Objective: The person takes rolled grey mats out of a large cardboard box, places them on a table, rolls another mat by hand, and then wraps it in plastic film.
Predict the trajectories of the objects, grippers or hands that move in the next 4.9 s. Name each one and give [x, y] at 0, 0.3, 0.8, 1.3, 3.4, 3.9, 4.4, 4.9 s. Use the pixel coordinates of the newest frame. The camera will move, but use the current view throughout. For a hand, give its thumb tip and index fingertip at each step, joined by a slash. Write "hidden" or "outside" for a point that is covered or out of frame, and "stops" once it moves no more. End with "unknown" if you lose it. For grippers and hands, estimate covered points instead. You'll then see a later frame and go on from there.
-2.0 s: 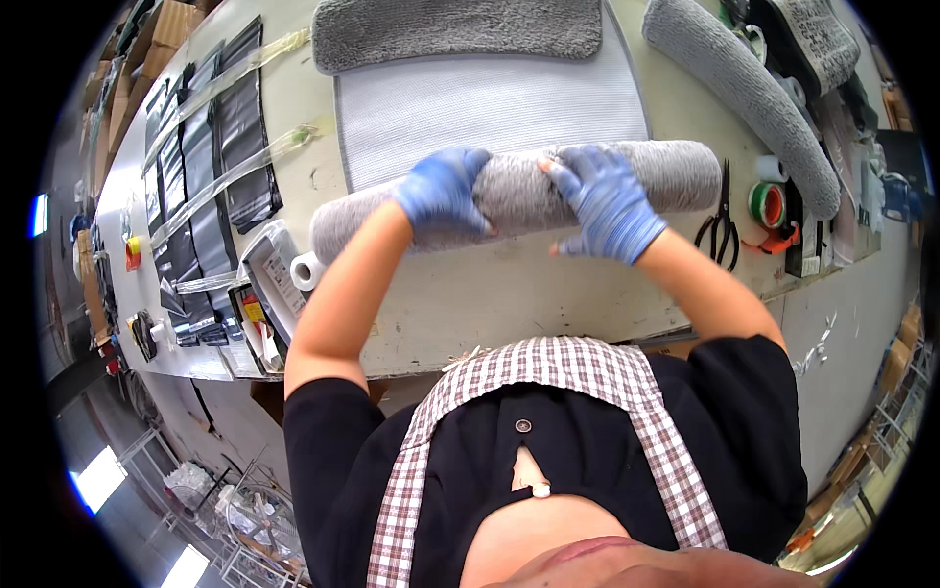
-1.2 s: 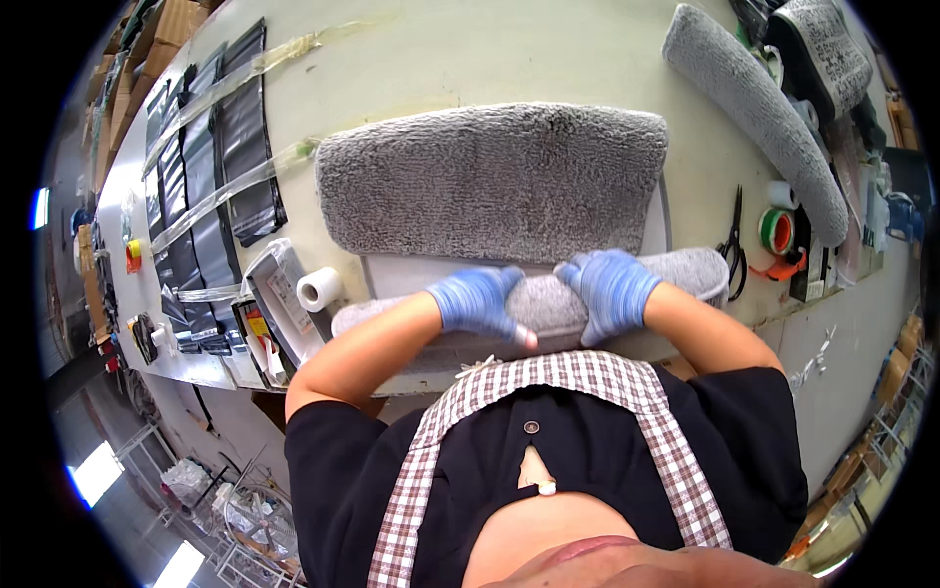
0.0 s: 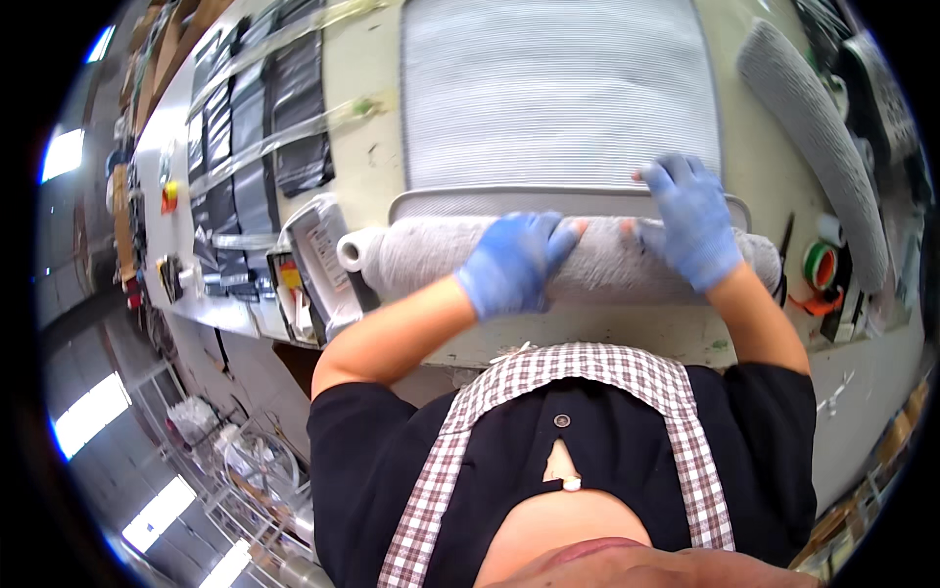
grey plush mat: [587, 257] [570, 171] [587, 84] [607, 311] [582, 308] stops
grey plush mat: [825, 140] [825, 140] [825, 140] [825, 140] outside [385, 6] outside [651, 25]
left hand: [547, 301]/[581, 226] [555, 210]/[561, 126] [532, 127]/[546, 48] [544, 341]/[561, 259] [295, 41]/outside unknown
right hand: [627, 239]/[640, 174] [624, 203]/[615, 118] [626, 119]/[615, 63] [665, 258]/[679, 191] unknown

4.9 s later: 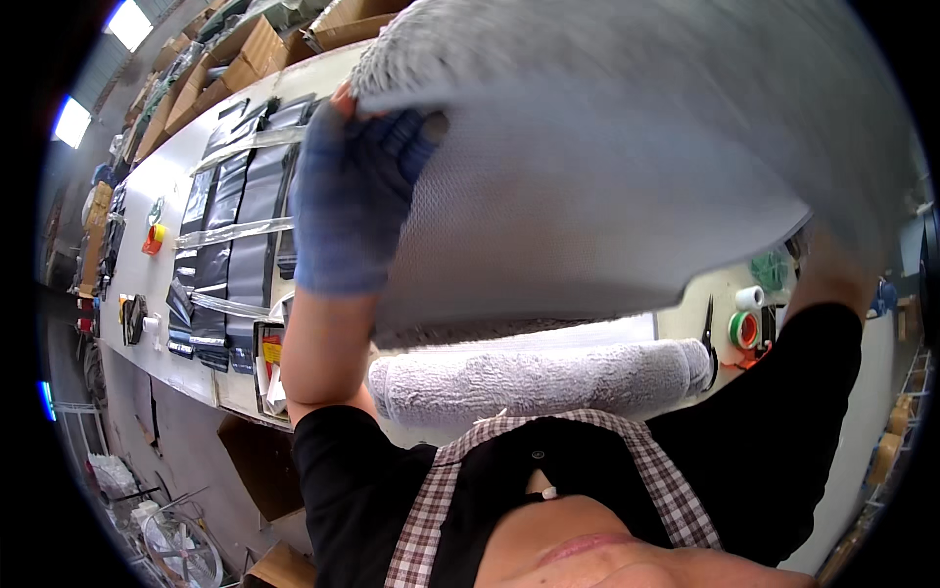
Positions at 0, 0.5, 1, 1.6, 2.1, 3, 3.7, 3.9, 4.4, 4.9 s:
grey plush mat: [543, 379] [543, 379] [543, 379] [558, 378] [559, 368] [561, 379] [547, 334] [559, 301] [544, 223] [547, 169]
grey plush mat: [602, 169] [540, 202] [530, 243] [537, 255] [537, 250] [536, 252] [533, 236] [546, 212] [528, 154] [539, 121]
left hand: [318, 107]/[366, 89] [464, 330]/[486, 292] [451, 332]/[449, 325] [484, 355]/[485, 335] [503, 337]/[496, 340] [514, 370]/[501, 346] [494, 348]/[514, 280] [511, 342]/[542, 280] [519, 267]/[537, 194] [503, 202]/[526, 139]
right hand: outside [636, 279]/[651, 255] [625, 326]/[622, 317] [596, 412]/[586, 341] [595, 396]/[589, 334] [612, 392]/[614, 341] [579, 375]/[579, 303] [583, 310]/[580, 249] [571, 227]/[571, 172] [559, 185]/[544, 125]

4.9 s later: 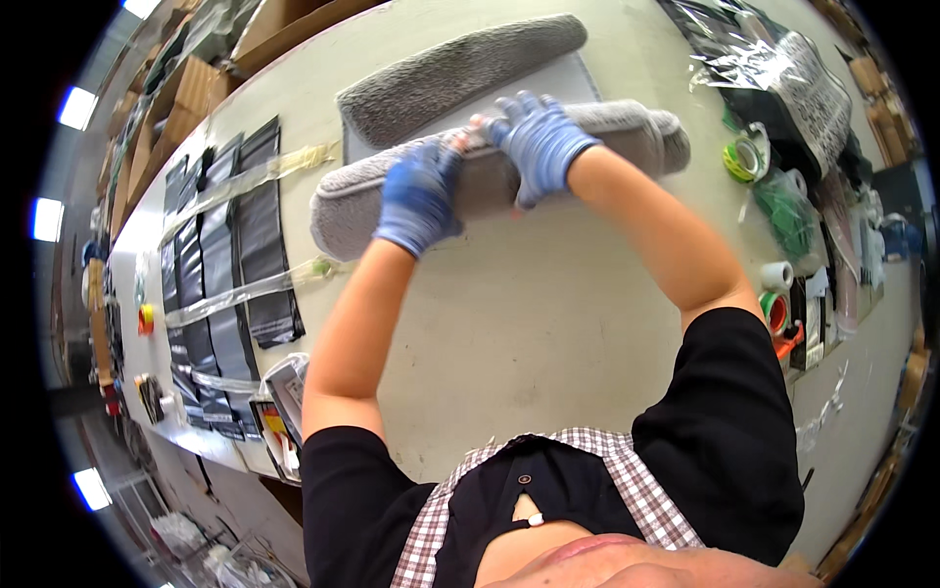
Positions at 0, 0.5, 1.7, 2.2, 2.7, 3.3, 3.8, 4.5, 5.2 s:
grey plush mat: [496, 176] [538, 362] hidden hidden hidden hidden hidden hidden hidden
grey plush mat: [477, 106] [522, 279] [538, 373] [537, 375] [517, 326] [508, 268] [555, 423] [525, 458] [549, 470]
small roll of stretch film: [334, 395] [334, 395] [334, 395] [334, 395] [334, 395] [334, 395] [334, 395] [334, 384] [546, 455]
left hand: [457, 219]/[464, 136] [503, 407]/[516, 335] [502, 318]/[530, 247] [439, 192]/[449, 160] [495, 327]/[493, 250] [328, 282]/[339, 256] [372, 433]/[395, 422] [349, 386]/[327, 371] [562, 460]/[550, 434]
right hand: [521, 183]/[485, 110] [572, 386]/[559, 335] [570, 395]/[544, 339] [562, 388]/[533, 324] [542, 370]/[533, 290] [723, 207]/[701, 205] [725, 317]/[713, 317] [573, 474]/[548, 414] [570, 437]/[554, 387]

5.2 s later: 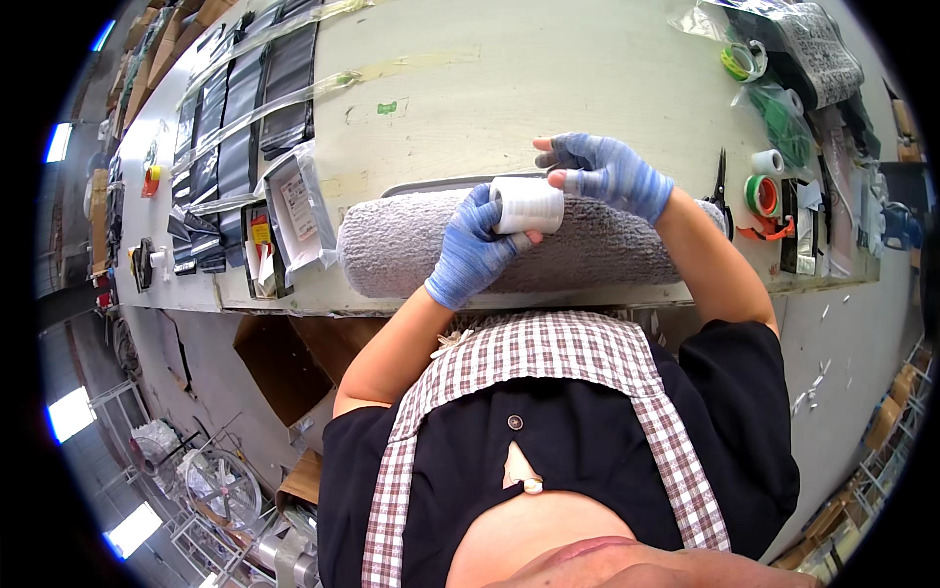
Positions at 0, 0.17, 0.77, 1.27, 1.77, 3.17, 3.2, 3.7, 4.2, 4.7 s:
grey plush mat: [529, 247] [529, 247] [525, 241] [523, 181] [500, 80] [522, 91] [524, 84] [528, 108] [532, 125] [541, 14]
small roll of stretch film: [526, 206] [526, 211] [528, 275] [534, 239] [524, 159] [543, 159] [546, 152] [547, 175] [548, 194] [560, 83]
left hand: [542, 236]/[533, 206] [538, 243]/[531, 211] [522, 292]/[533, 275] [535, 243]/[548, 241] [538, 167]/[527, 170] [553, 187]/[544, 174] [555, 180]/[546, 166] [556, 204]/[548, 189] [553, 220]/[548, 203] [583, 95]/[573, 87]
right hand: [551, 188]/[540, 156] [547, 182]/[546, 180] [526, 176]/[519, 167] [574, 201]/[562, 143] [531, 115]/[519, 26] [549, 45]/[561, 14] [547, 56]/[553, 22] [556, 92]/[550, 49] [570, 81]/[578, 47] [548, 76]/[569, 6]

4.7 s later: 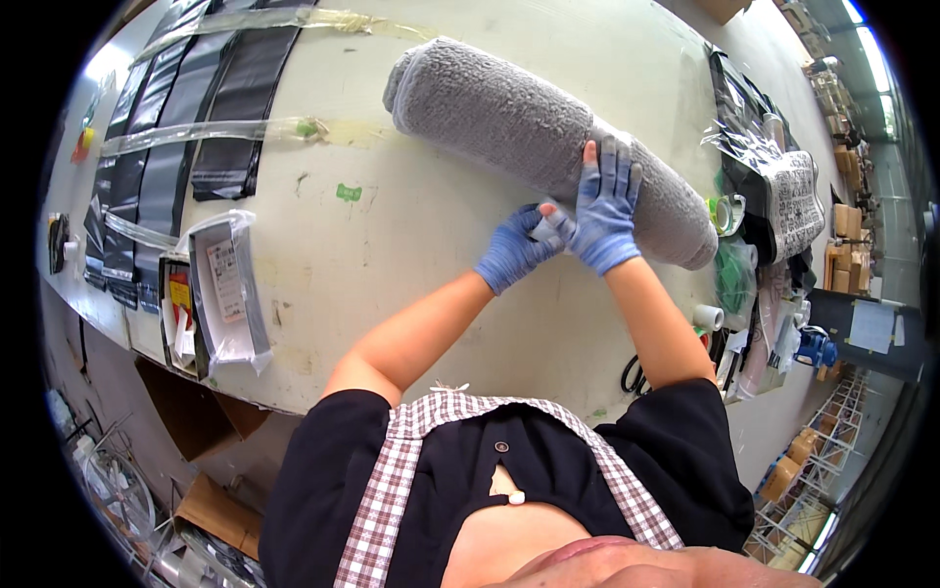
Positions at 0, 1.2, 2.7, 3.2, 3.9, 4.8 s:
grey plush mat: [566, 147] [548, 340] hidden hidden hidden hidden
small roll of stretch film: [549, 223] [323, 403] hidden hidden hidden hidden
clear plastic bag: hidden hidden [577, 225] [575, 241] [575, 242] [584, 261]
left hand: [565, 238]/[553, 216] [395, 365]/[373, 351] [561, 261]/[552, 246] [545, 279]/[554, 266] [546, 264]/[547, 254] [560, 269]/[560, 264]
right hand: [539, 211]/[596, 143] [491, 362]/[508, 325] [446, 437]/[440, 438] [445, 434]/[440, 435] [448, 433]/[444, 434] [548, 296]/[565, 281]

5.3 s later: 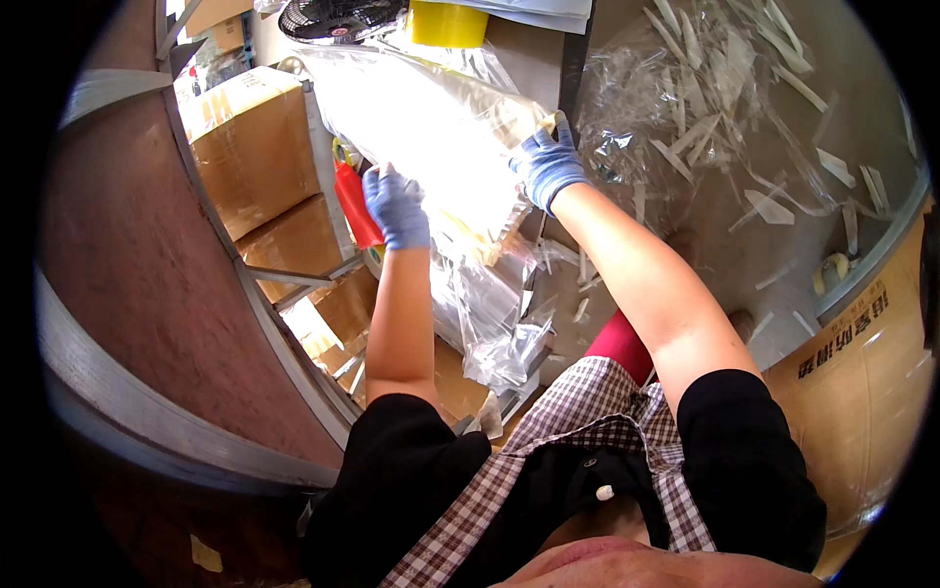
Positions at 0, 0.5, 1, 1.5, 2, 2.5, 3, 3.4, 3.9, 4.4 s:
clear plastic bag: [433, 132] [415, 228] [774, 550] hidden [226, 397] [200, 385] [221, 401] [272, 329] [247, 340] [247, 317]
left hand: [385, 161]/[388, 165] [436, 432]/[463, 412] outside [160, 525]/[165, 521] [254, 373]/[270, 370] [252, 360]/[259, 356] [246, 406]/[227, 399] [307, 361]/[305, 359] [285, 392]/[281, 386] [331, 404]/[301, 365]
right hand: [519, 181]/[508, 151] [525, 108]/[502, 120] [732, 393]/[741, 343] unknown

